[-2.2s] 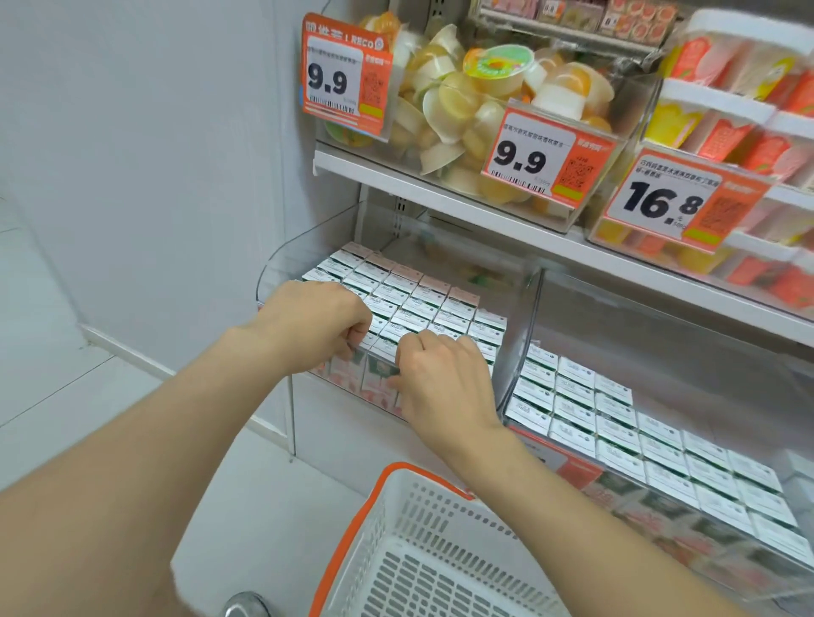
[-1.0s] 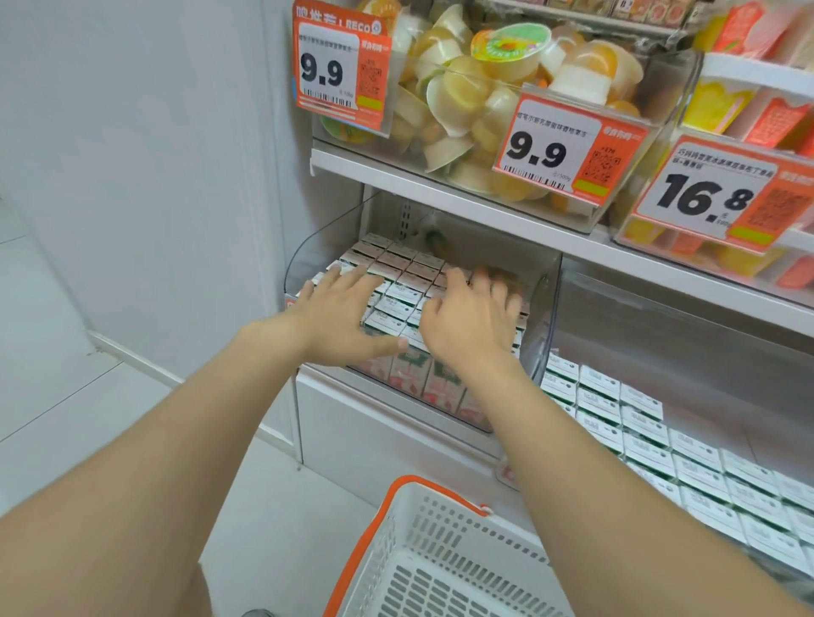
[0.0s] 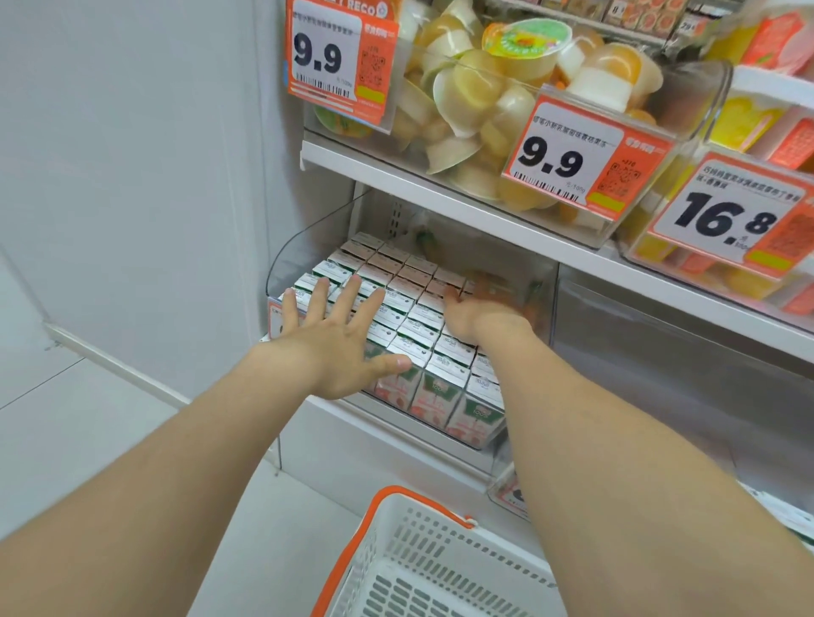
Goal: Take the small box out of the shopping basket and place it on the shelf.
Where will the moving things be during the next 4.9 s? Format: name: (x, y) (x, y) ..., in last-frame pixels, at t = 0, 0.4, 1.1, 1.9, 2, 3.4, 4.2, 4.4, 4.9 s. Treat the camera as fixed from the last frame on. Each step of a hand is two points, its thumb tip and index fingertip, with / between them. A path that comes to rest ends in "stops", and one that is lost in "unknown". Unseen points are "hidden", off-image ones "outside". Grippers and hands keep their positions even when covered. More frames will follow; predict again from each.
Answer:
left hand: (408, 355)/(379, 286) (406, 359)/(373, 296) (409, 358)/(374, 293) (407, 359)/(372, 293) (403, 359)/(364, 284) (403, 355)/(330, 271) (593, 499)/(561, 412) (603, 542)/(569, 375) (621, 528)/(571, 370)
right hand: (445, 290)/(477, 287) (400, 288)/(424, 268) (407, 277)/(450, 262) (361, 257)/(398, 234) (346, 257)/(375, 230) (335, 277)/(346, 260) (659, 439)/(647, 410) (604, 424)/(611, 370) (604, 399)/(593, 418)

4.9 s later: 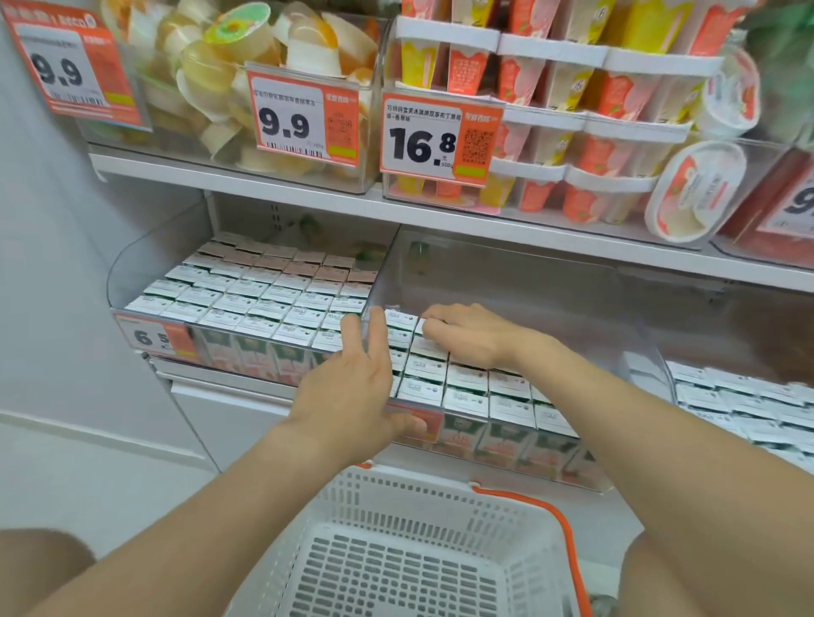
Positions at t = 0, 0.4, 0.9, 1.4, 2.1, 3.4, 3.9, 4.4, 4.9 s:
clear bin of small green and orange cartons: (502, 375) (502, 375) (495, 376) (495, 352) stops
left hand: (434, 419)/(379, 302) (440, 432)/(379, 316) (471, 409)/(456, 405) (464, 366)/(459, 367) (488, 373)/(455, 322) (449, 387)/(436, 320) (430, 387)/(400, 325) (419, 389)/(409, 347) (517, 392)/(518, 379)
right hand: (428, 322)/(432, 341) (401, 326)/(396, 299) (515, 451)/(533, 425) (527, 392)/(548, 380) (502, 302)/(505, 306) (432, 307)/(445, 285) (401, 308)/(417, 289) (401, 315)/(400, 287) (561, 362)/(550, 372)

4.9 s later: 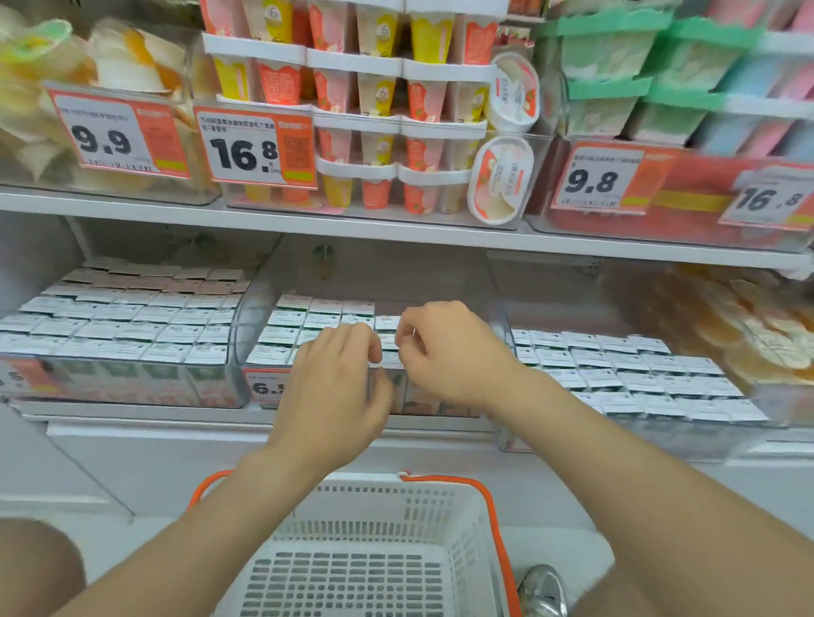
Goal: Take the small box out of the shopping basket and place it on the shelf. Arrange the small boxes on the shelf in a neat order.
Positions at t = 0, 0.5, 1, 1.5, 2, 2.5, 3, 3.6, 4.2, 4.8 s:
clear bin of small green and purple cartons: (623, 371) (623, 371) (623, 371) (623, 371) (623, 371) (623, 371) (623, 371) (590, 370) (592, 354) (603, 354)
left hand: (376, 375)/(373, 363) (438, 323)/(418, 299) (467, 337)/(431, 323) (469, 339)/(433, 322) (341, 318)/(358, 302) (406, 309)/(381, 310) (476, 332)/(481, 322) (593, 432)/(579, 416) (578, 380)/(560, 373) (540, 383)/(546, 377)
right hand: (412, 342)/(407, 353) (467, 338)/(456, 326) (495, 323)/(478, 319) (513, 323)/(495, 322) (445, 329)/(434, 324) (414, 321)/(403, 320) (526, 315)/(520, 332) (650, 428)/(660, 411) (631, 383)/(643, 378) (658, 371)/(638, 379)

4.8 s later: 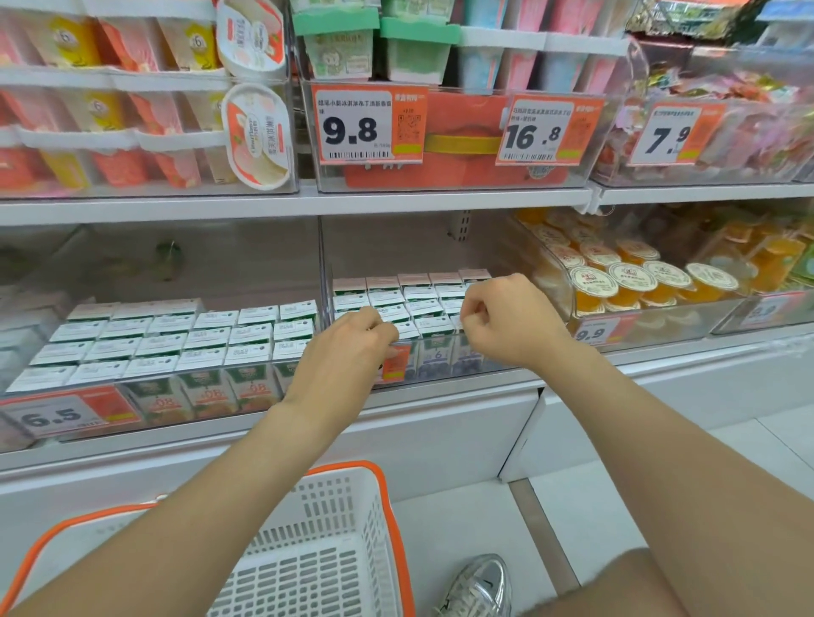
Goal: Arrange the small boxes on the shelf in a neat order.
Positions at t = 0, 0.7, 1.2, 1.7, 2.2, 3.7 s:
left hand: (377, 352)/(381, 345) (402, 334)/(386, 330) (404, 301)/(386, 290) (399, 303)/(390, 290) (373, 308)/(365, 249) (362, 298)/(372, 292)
right hand: (481, 320)/(467, 332) (486, 282)/(467, 288) (437, 268)/(444, 281) (420, 263)/(437, 284) (366, 280)/(386, 303) (427, 283)/(416, 278)

